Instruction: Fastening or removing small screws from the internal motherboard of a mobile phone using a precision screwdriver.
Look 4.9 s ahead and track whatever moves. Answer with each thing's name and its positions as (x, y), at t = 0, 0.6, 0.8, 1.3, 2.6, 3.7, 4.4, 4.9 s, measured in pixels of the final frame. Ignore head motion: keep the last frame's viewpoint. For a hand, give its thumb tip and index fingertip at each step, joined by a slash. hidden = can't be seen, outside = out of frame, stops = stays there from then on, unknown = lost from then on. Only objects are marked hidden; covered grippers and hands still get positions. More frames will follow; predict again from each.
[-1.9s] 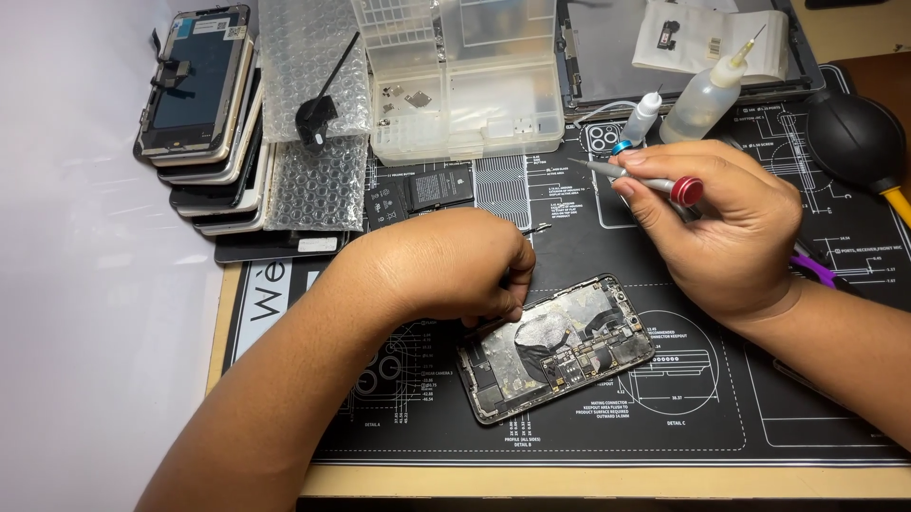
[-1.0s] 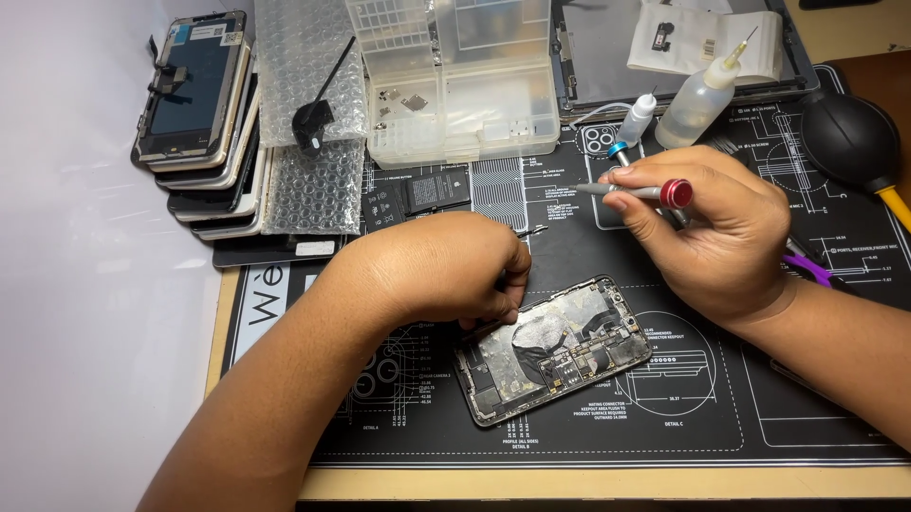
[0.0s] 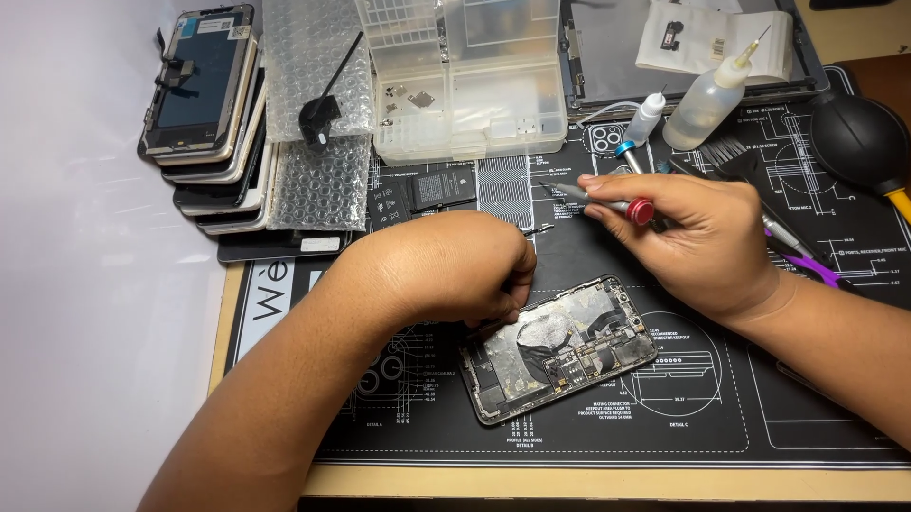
silver precision screwdriver with red cap: (598, 201) (591, 205) (626, 190) (624, 191) (631, 196) (632, 200) (632, 235) (622, 242)
left hand: (504, 300)/(501, 317) (498, 301)/(503, 318) (494, 302)/(501, 321) (486, 315)/(507, 315) (491, 320)/(507, 316) (492, 311)/(509, 315) (540, 273)/(526, 272) (546, 282)/(538, 276)
right hand: (590, 214)/(592, 194) (580, 219)/(581, 205) (611, 198)/(624, 161) (620, 201)/(656, 122) (628, 197)/(652, 110) (633, 201)/(652, 118) (631, 240)/(659, 178) (621, 253)/(645, 191)

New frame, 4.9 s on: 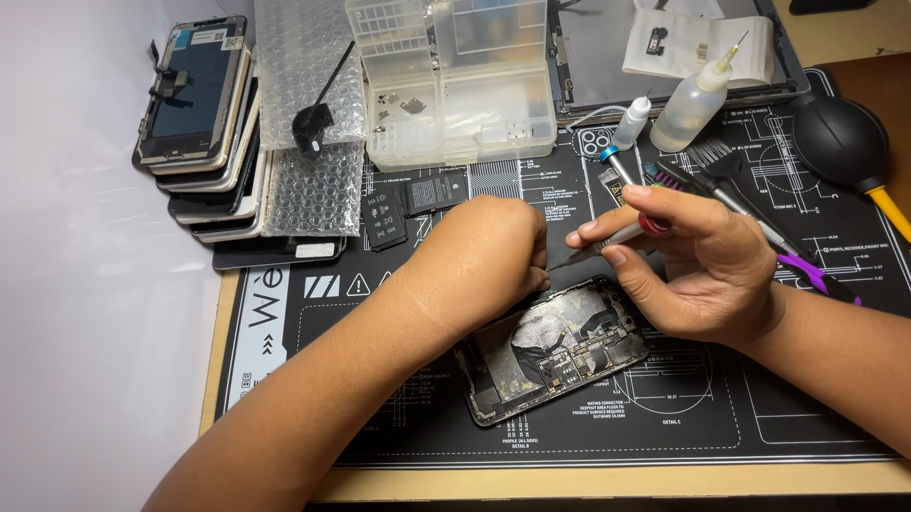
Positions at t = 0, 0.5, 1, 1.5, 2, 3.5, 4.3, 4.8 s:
right hand: (609, 253)/(630, 192) (608, 252)/(628, 191) (603, 255)/(621, 192) (602, 253)/(621, 192) (601, 249)/(622, 185) (600, 246)/(621, 182) (595, 243)/(611, 184) (594, 242)/(607, 183)

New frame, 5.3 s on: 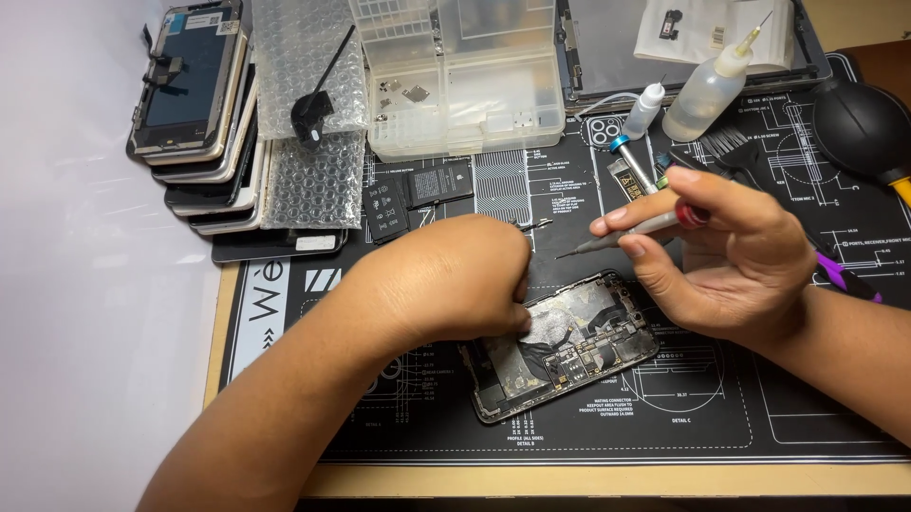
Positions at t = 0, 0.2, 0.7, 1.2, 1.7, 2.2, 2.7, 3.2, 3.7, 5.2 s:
silver precision screwdriver with red cap: (635, 232) (655, 218) (673, 315) (615, 331) (639, 289) (589, 294) (559, 329) stops
opened phone with exposed motherboard: (558, 347) (558, 347) (558, 347) (548, 346) (547, 337) (573, 303) stops
left hand: (523, 327)/(492, 324) (508, 306)/(493, 312) (510, 306)/(496, 314) (441, 315)/(442, 329) (474, 321)/(446, 331) (507, 302)/(482, 290) (474, 283)/(471, 300) (476, 284)/(476, 304) (475, 283)/(476, 309) (490, 286)/(483, 292)
right hand: (627, 243)/(675, 173) (648, 232)/(746, 135) (654, 333)/(688, 312) (629, 369)/(623, 338) (649, 329)/(653, 309) (646, 340)/(598, 271) (628, 381)/(563, 318) (635, 382)/(564, 314) (629, 372)/(563, 314) (575, 360)/(560, 329)

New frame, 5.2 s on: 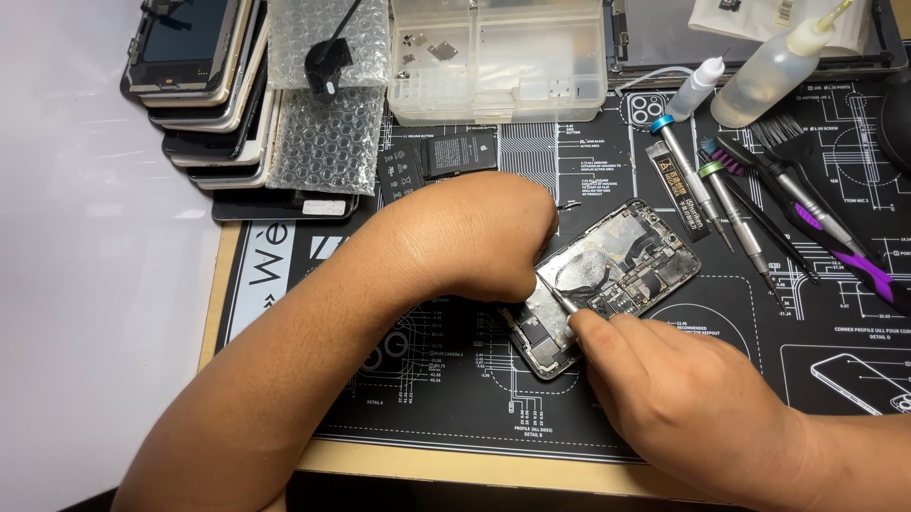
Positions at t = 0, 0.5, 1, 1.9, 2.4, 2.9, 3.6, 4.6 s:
silver precision screwdriver with red cap: (578, 317) (578, 315) (577, 317) (577, 318) (577, 318) (576, 316) (573, 317) (679, 180)
left hand: (509, 268)/(500, 273) (508, 266)/(510, 270) (504, 266)/(512, 270) (504, 270)/(512, 275) (505, 272)/(513, 275) (508, 274)/(514, 274) (500, 265)/(496, 275) (472, 281)/(463, 302)
right hand: (595, 354)/(580, 319) (601, 351)/(584, 318) (595, 349)/(584, 315) (611, 354)/(580, 315) (591, 348)/(579, 316) (608, 346)/(581, 311) (597, 353)/(573, 319) (683, 183)/(659, 166)

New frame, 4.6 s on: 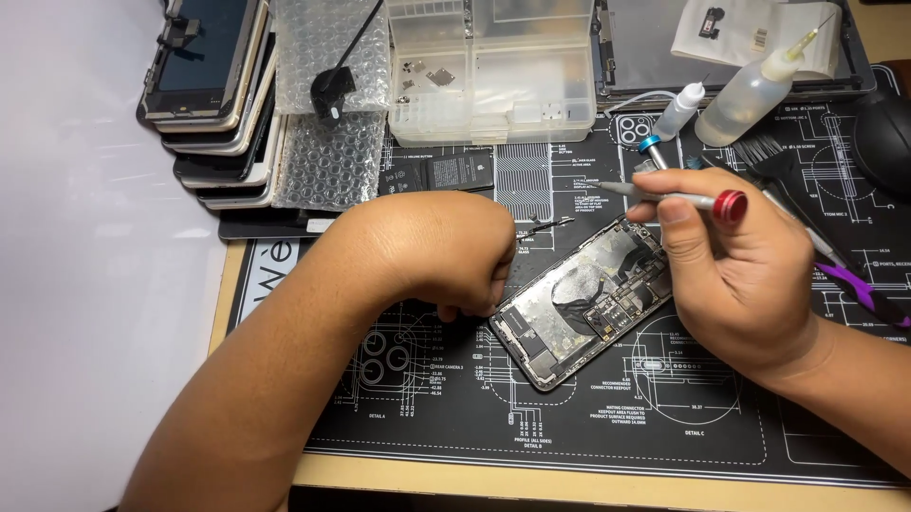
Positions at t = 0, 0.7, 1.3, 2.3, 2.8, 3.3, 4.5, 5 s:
silver precision screwdriver with red cap: (666, 198) (642, 192) (587, 194) (658, 220) (628, 213) (613, 215) (617, 221) (612, 226)
left hand: (472, 296)/(463, 315) (447, 307)/(436, 327) (451, 308)/(438, 326) (426, 307)/(436, 304) (439, 309)/(433, 317) (438, 310)/(434, 314) (497, 250)/(495, 268) (498, 244)/(504, 264)
right hand: (670, 201)/(647, 185) (645, 200)/(626, 179) (593, 217)/(570, 176) (662, 219)/(644, 200) (620, 222)/(653, 141) (618, 225)/(638, 159) (611, 224)/(642, 156) (607, 228)/(634, 166)

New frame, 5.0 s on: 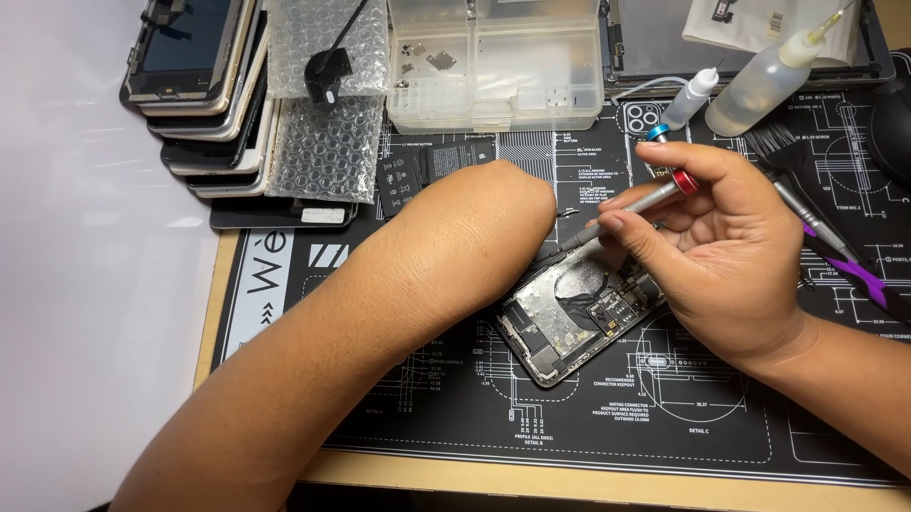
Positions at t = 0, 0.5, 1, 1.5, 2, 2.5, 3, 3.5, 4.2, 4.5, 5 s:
silver precision screwdriver with red cap: (619, 218) (622, 215) (654, 243) (735, 278) (679, 252) (603, 294) (576, 344) (567, 340) (563, 338) (562, 337) hidden
left hand: (500, 236)/(506, 256) (498, 235)/(500, 259) (506, 255)/(500, 269) (512, 251)/(497, 261) (520, 279)/(521, 292) (486, 289)/(496, 305) (484, 287)/(494, 306) (485, 284)/(492, 303) (483, 287)/(493, 303) (483, 288)/(493, 305) (478, 285)/(487, 308)
right hand: (613, 220)/(644, 154) (618, 214)/(651, 154) (720, 255)/(718, 152) (758, 297)/(781, 281) (692, 268)/(740, 262) (661, 354)/(613, 271) (654, 399)/(588, 322) (644, 396)/(575, 316) (640, 394)/(567, 314) (637, 396)/(567, 313) (613, 387)/(553, 310)

